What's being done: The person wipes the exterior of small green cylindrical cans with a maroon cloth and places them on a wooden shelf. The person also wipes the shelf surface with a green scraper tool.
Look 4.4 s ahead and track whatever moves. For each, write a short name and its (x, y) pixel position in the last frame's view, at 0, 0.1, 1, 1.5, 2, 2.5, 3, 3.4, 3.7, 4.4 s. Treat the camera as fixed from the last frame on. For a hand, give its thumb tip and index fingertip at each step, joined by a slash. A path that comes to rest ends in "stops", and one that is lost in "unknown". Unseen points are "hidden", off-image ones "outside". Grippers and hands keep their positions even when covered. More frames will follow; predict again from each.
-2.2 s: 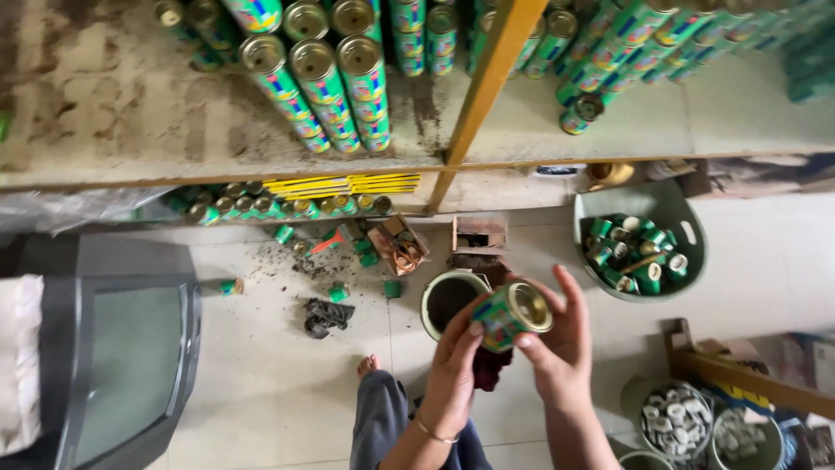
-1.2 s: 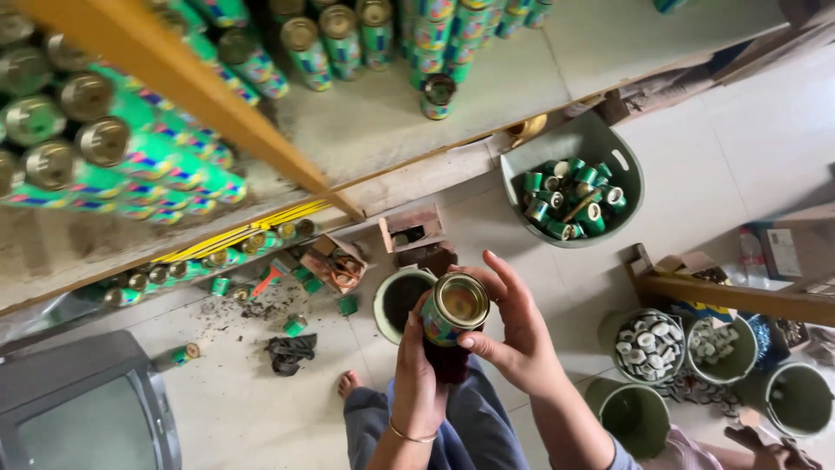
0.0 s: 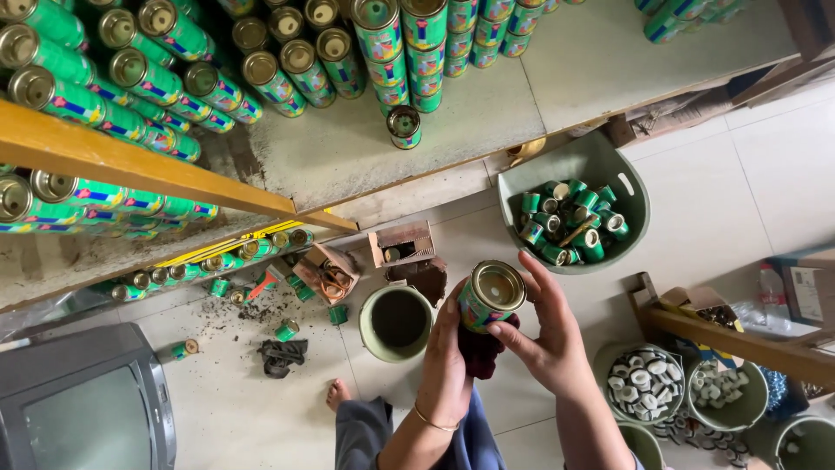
small green can with gold lid: (492, 295) (487, 295) (356, 343) (287, 377) (217, 375) (189, 371) (183, 369) (176, 373) (172, 375) (170, 384)
maroon cloth: (481, 350) (477, 351) (362, 385) (290, 415) (204, 416) (185, 419) (179, 422) (169, 425) (164, 427) (168, 437)
left hand: (447, 296)/(479, 276) (447, 302)/(473, 276) (332, 336)/(349, 322) (266, 364)/(267, 348) (183, 394)/(190, 374) (170, 403)/(171, 382) (168, 401)/(183, 370) (158, 404)/(179, 377) (153, 407)/(173, 381) (152, 419)/(179, 383)
right hand: (497, 326)/(525, 257) (491, 326)/(515, 259) (361, 383)/(362, 316) (276, 422)/(275, 347) (214, 407)/(233, 333) (168, 398)/(209, 318) (161, 395)/(198, 327) (153, 397)/(192, 333) (149, 399)/(190, 333) (148, 411)/(187, 341)

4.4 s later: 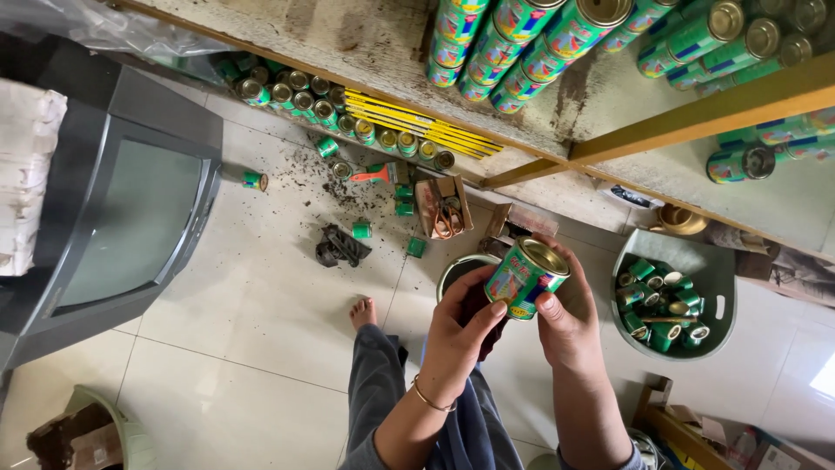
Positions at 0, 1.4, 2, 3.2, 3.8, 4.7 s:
small green can with gold lid: (526, 277) (748, 379) (803, 406) outside outside outside
maroon cloth: (483, 322) (691, 412) (789, 447) (769, 460) (778, 464) (810, 466)
left hand: (503, 302)/(498, 273) (699, 357)/(700, 321) (793, 386)/(798, 371) (787, 397)/(788, 394) (788, 394)/(793, 426) (825, 416)/(828, 395)
right hand: (544, 301)/(537, 241) (779, 436)/(801, 344) outside outside outside outside

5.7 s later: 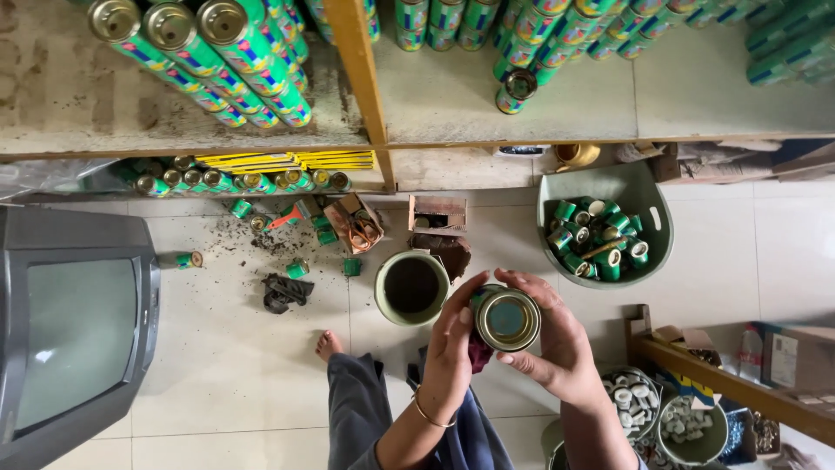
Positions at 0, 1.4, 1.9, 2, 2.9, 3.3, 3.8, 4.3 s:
small green can with gold lid: (505, 319) (168, 296) (106, 270) (106, 263) (218, 243) (94, 214) (102, 207) (135, 210)
maroon cloth: (479, 352) (152, 340) (92, 316) (92, 307) (213, 289) (85, 269) (98, 262) (135, 266)
small green can with gold lid: hidden outside outside outside (203, 71) (121, 151) (122, 159) (136, 160)
left hand: (467, 309)/(486, 276) (114, 295)/(175, 267) (53, 270)/(117, 243) (51, 265)/(120, 238) (229, 279)/(173, 242) (31, 219)/(132, 200) (59, 214)/(123, 205) (109, 215)/(150, 202)
right hand: (503, 359)/(515, 284) (219, 269)/(218, 243) (365, 14)/outside outside (227, 53)/(215, 42) (123, 107)/(132, 101) (120, 117)/(138, 107) (145, 123)/(144, 104)

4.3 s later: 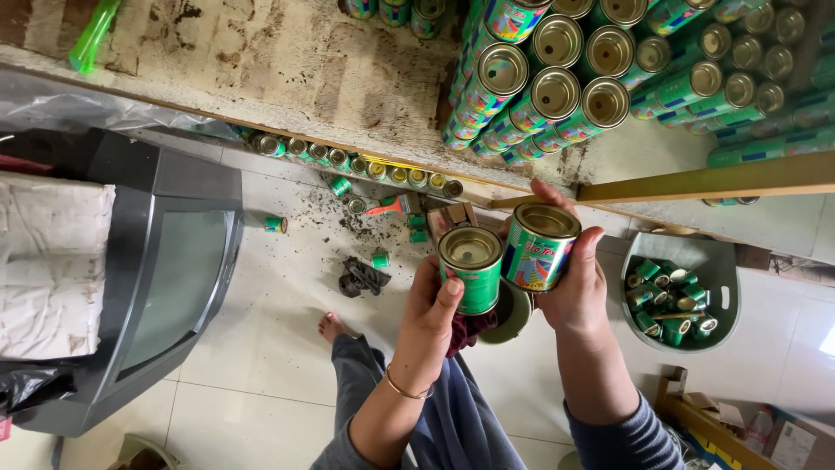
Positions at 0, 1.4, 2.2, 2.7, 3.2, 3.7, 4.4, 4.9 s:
small green can with gold lid: (470, 268) (460, 282) (469, 262) (472, 264) (469, 263) (483, 261) (487, 260) (505, 260)
maroon cloth: (470, 328) (422, 307) (453, 322) (455, 325) (445, 310) (457, 304) (460, 294) (477, 293)
small green can with gold lid: (539, 245) (532, 285) (532, 262) (534, 265) (532, 265) (719, 27) (646, 27) (641, 38)
left hand: (462, 275)/(466, 254) (473, 318)/(424, 251) (446, 272)/(463, 240) (453, 274)/(468, 249) (484, 296)/(470, 253) (493, 294)/(482, 251) (498, 288)/(488, 255) (519, 288)/(499, 246)
right hand: (600, 232)/(538, 181) (495, 336)/(537, 236) (564, 283)/(550, 195) (572, 281)/(548, 198) (559, 286)/(546, 201) (690, 20)/(770, 5) (629, 42)/(660, 5) (632, 50)/(652, 21)

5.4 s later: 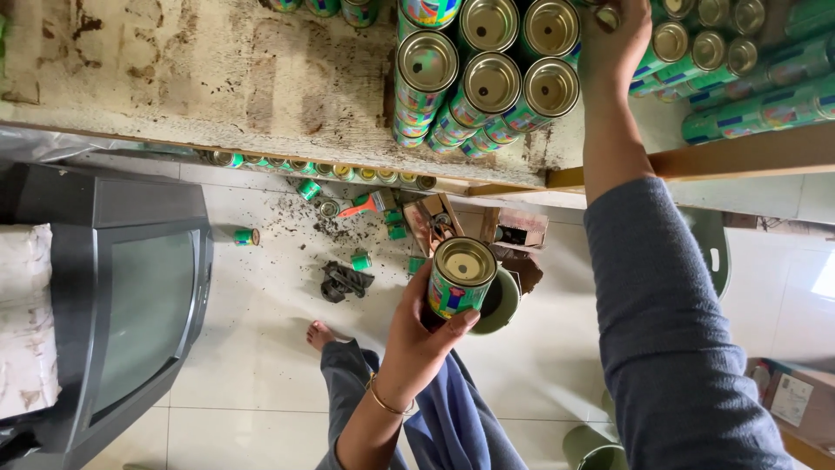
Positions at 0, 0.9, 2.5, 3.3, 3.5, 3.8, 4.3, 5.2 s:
small green can with gold lid: (459, 278) (516, 251) hidden hidden hidden hidden hidden hidden
maroon cloth: (432, 317) (483, 286) (537, 254) (508, 276) (497, 279) (431, 300) (300, 318) (282, 274)
left hand: (475, 313)/(455, 260) (537, 284)/(503, 227) (570, 259)/(567, 227) (537, 281)/(534, 250) (527, 285)/(521, 251) (451, 298)/(446, 267) (305, 310)/(301, 289) (284, 265)/(287, 252)
right hand: (583, 13)/outside (521, 278)/(523, 203) unknown

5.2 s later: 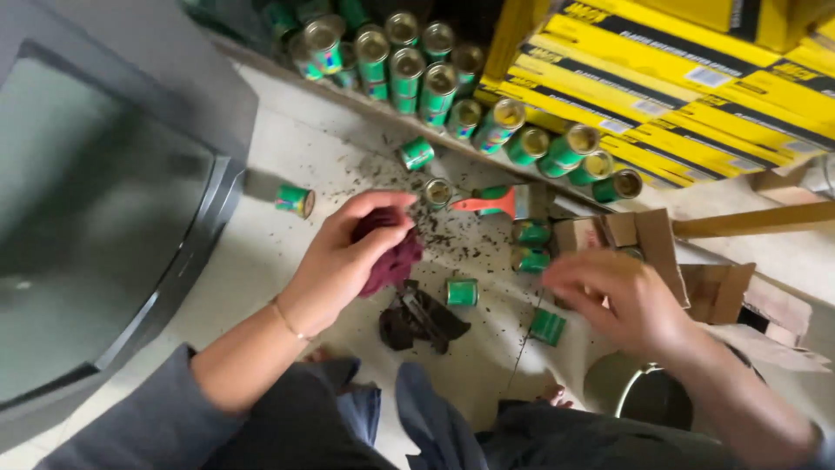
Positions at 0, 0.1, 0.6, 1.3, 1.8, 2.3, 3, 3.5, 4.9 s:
maroon cloth: (388, 251) (394, 253) (380, 280) (330, 235) (343, 208) (444, 210) (444, 201) (468, 248) (443, 140)
small green can with gold lid: (440, 85) (440, 85) (440, 85) (440, 85) (434, 99) (485, 213) (531, 178) (516, 199) (477, 207)
left hand: (403, 228)/(415, 203) (413, 234)/(424, 199) (375, 257)/(383, 224) (330, 217)/(341, 194) (343, 215)/(337, 161) (460, 216)/(430, 126) (448, 180)/(447, 167) (467, 187)/(469, 174) (452, 197)/(444, 135)
right hand: (555, 292)/(544, 282) (523, 253)/(523, 244) (517, 249)/(511, 253) (401, 163)/(398, 150) (439, 123)/(454, 112) (449, 234)/(565, 175) (505, 213)/(581, 137) (537, 240)/(528, 133) (471, 256)/(513, 154)

